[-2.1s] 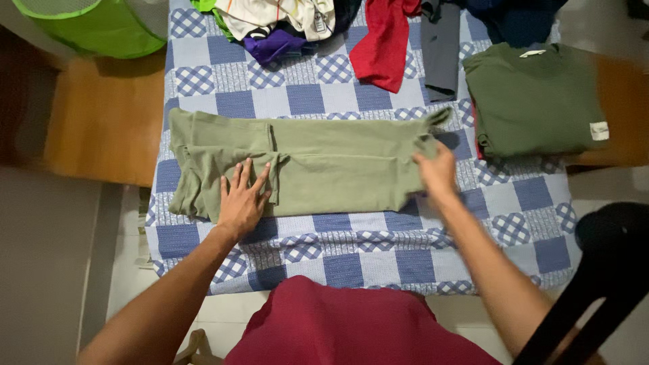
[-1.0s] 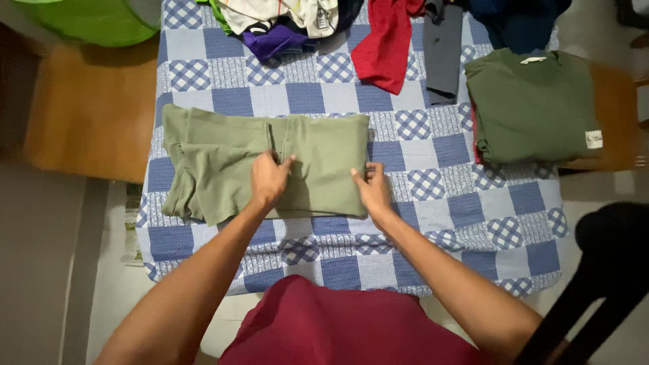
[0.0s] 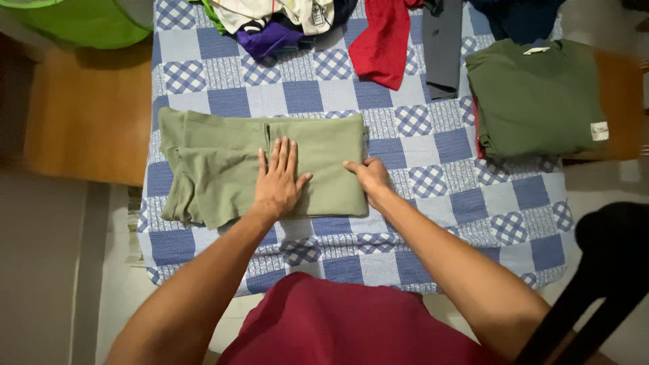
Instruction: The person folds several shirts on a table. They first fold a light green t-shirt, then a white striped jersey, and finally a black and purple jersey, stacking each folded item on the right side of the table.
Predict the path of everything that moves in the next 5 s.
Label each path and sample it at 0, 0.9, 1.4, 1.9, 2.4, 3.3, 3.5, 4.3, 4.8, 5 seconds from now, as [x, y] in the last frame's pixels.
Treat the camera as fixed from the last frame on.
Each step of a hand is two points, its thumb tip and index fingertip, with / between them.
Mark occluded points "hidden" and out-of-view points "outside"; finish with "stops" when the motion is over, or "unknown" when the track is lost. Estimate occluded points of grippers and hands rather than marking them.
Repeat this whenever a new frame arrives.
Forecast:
light green t-shirt: [266, 166] [309, 171] [309, 180] [285, 175] [280, 174] [280, 175] [282, 180] [271, 158] [290, 216] [326, 245]
left hand: [311, 172]/[295, 139] [357, 194]/[345, 160] [355, 165]/[353, 150] [256, 157]/[260, 152] [257, 169]/[235, 147] [277, 187]/[262, 155] [275, 190]/[260, 159] [262, 184]/[246, 166] [214, 205]/[267, 189] [298, 228]/[303, 224]
right hand: [345, 164]/[359, 165] [389, 174]/[403, 164] [364, 172]/[388, 153] [289, 185]/[298, 162] [280, 196]/[287, 151] [283, 198]/[288, 153] [305, 193]/[333, 150] [291, 181]/[307, 141] [353, 269]/[319, 239] [382, 292]/[348, 272]

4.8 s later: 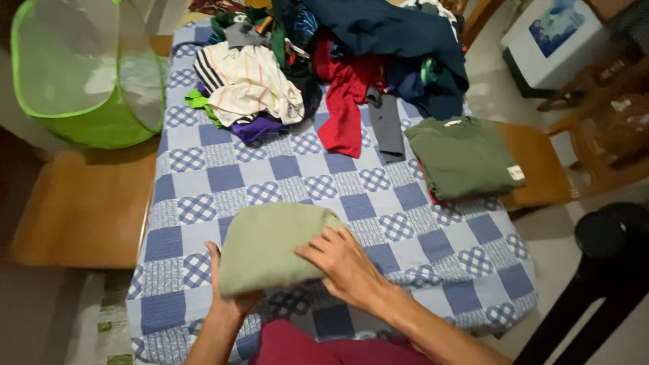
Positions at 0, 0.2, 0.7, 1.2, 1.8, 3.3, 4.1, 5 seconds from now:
light green t-shirt: [276, 246] [307, 276] [341, 278] [452, 253] [513, 228] [489, 236] stops
left hand: [212, 244]/[256, 231] [284, 265]/[288, 267] [327, 266]/[317, 247] [462, 239]/[447, 222] [490, 214]/[484, 221] [405, 286]/[386, 272] [299, 280]/[286, 284] [226, 276]/[220, 280]
right hand: [328, 278]/[298, 252] [357, 303]/[326, 284] [394, 289]/[393, 276] [489, 263]/[462, 263] [558, 208]/[548, 206] [515, 238]/[520, 224] [446, 285]/[447, 275] [343, 305]/[353, 297]

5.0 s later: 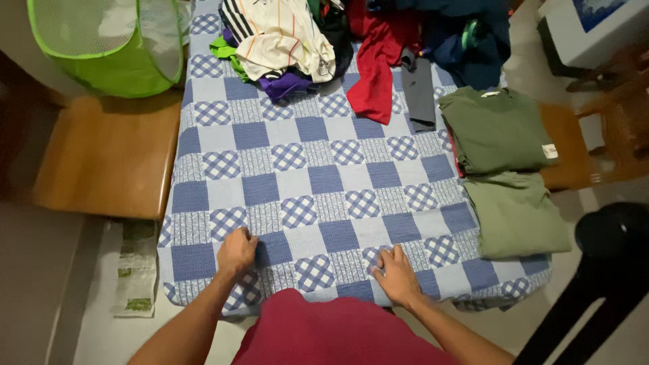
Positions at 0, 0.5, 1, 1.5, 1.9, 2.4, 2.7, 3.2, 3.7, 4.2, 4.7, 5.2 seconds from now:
white striped jersey: [279, 39] [279, 39] [279, 39] [279, 39] [279, 39] [279, 39] [277, 34] [291, 43] [309, 144] [316, 200] [319, 207] [328, 207]
left hand: [257, 237]/[249, 240] [252, 239]/[244, 243] [259, 241]/[255, 243] [292, 164]/[288, 161] [319, 113]/[317, 92] [329, 100]/[324, 88] [331, 92]/[323, 83] [342, 151]/[345, 134] [363, 258]/[363, 261] [307, 203]/[280, 182] [300, 196]/[279, 174] [355, 228]/[359, 216]
right hand: [372, 271]/[383, 264] [373, 272]/[384, 267] [370, 256]/[376, 257] [345, 226]/[349, 209] [340, 227]/[347, 205] [336, 218]/[346, 200] [336, 214]/[346, 201] [362, 162]/[357, 165] [341, 189]/[342, 172] [364, 252]/[353, 251] [366, 250]/[369, 236] [357, 206]/[348, 199]

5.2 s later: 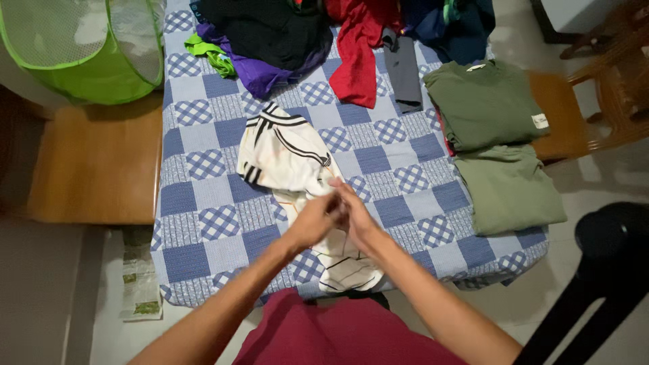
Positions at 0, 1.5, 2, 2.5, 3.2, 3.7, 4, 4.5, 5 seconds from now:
white striped jersey: [309, 193] [337, 226] [336, 211] [315, 218] [264, 225] [273, 227] [268, 225] [294, 222] [318, 234]
left hand: [338, 211]/[341, 199] [303, 216]/[304, 198] [267, 150]/[263, 142] [270, 210]/[270, 209] [127, 202]/[129, 205] [165, 236]/[141, 238] [237, 194]/[233, 182] [323, 199]/[330, 182] [317, 212]/[305, 203]
right hand: [338, 188]/[330, 183] [364, 170]/[369, 188] [403, 155]/[389, 161] [288, 234]/[287, 236] [360, 182]/[360, 185] [332, 185]/[350, 163] [343, 205]/[353, 194] [343, 190]/[340, 187] [404, 222]/[400, 212]

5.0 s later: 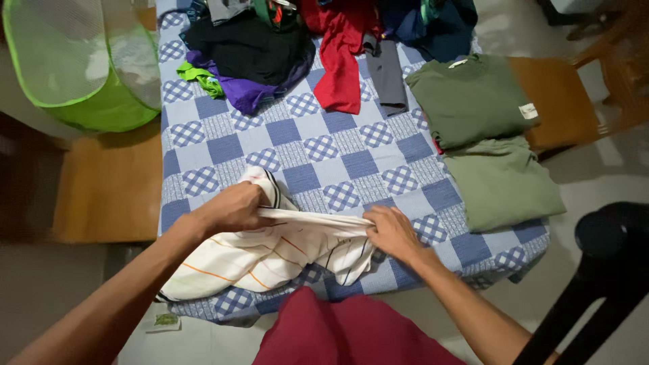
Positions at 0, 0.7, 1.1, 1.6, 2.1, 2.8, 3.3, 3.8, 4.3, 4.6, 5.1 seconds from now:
white striped jersey: [274, 243] [280, 262] [282, 285] [265, 322] outside [304, 241] [305, 207] [300, 207] [292, 199] [297, 202] [297, 206]
left hand: [268, 223]/[259, 214] [208, 268]/[198, 257] [169, 286]/[170, 274] outside/[124, 336] outside [195, 173]/[180, 161] [223, 162]/[201, 147] [223, 208]/[214, 214] [184, 197]/[163, 204] [220, 239]/[207, 247] [195, 254]/[192, 266]
right hand: [368, 228]/[365, 217] [381, 233]/[378, 222] [423, 237]/[418, 226] [478, 244]/[472, 242] [596, 243]/[583, 238] [435, 150]/[433, 152] [393, 166]/[402, 156] [379, 191]/[390, 191] [396, 166]/[409, 168] [392, 217]/[404, 225] [422, 229]/[430, 231]

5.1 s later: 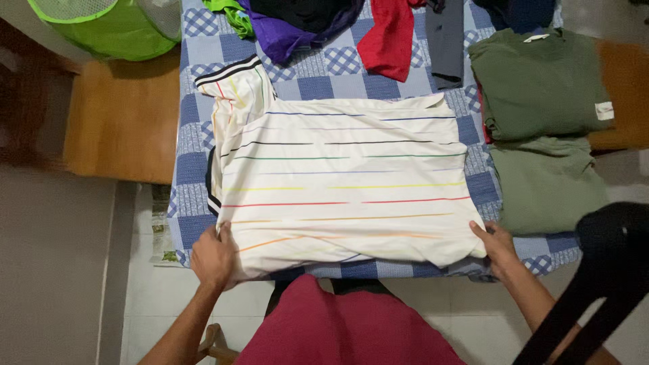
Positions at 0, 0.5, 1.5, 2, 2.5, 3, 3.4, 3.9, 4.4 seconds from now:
white striped jersey: [340, 182] [336, 189] [335, 173] [338, 159] [339, 157] [340, 190] [338, 193] [327, 165] [325, 165]
left hand: [226, 223]/[221, 233] [228, 207]/[209, 200] [277, 110]/[280, 101] [257, 95]/[261, 78] [219, 79]/[219, 77] [271, 208]/[256, 203] [227, 149]/[220, 154] [185, 91]/[180, 95] [232, 181]/[226, 154]
right hand: [471, 224]/[476, 225] [459, 215]/[477, 205] [413, 114]/[415, 104] [421, 81]/[427, 76] [433, 98]/[433, 88] [448, 164]/[440, 154] [438, 133]/[462, 119] [440, 108]/[450, 108] [417, 139]/[418, 119]

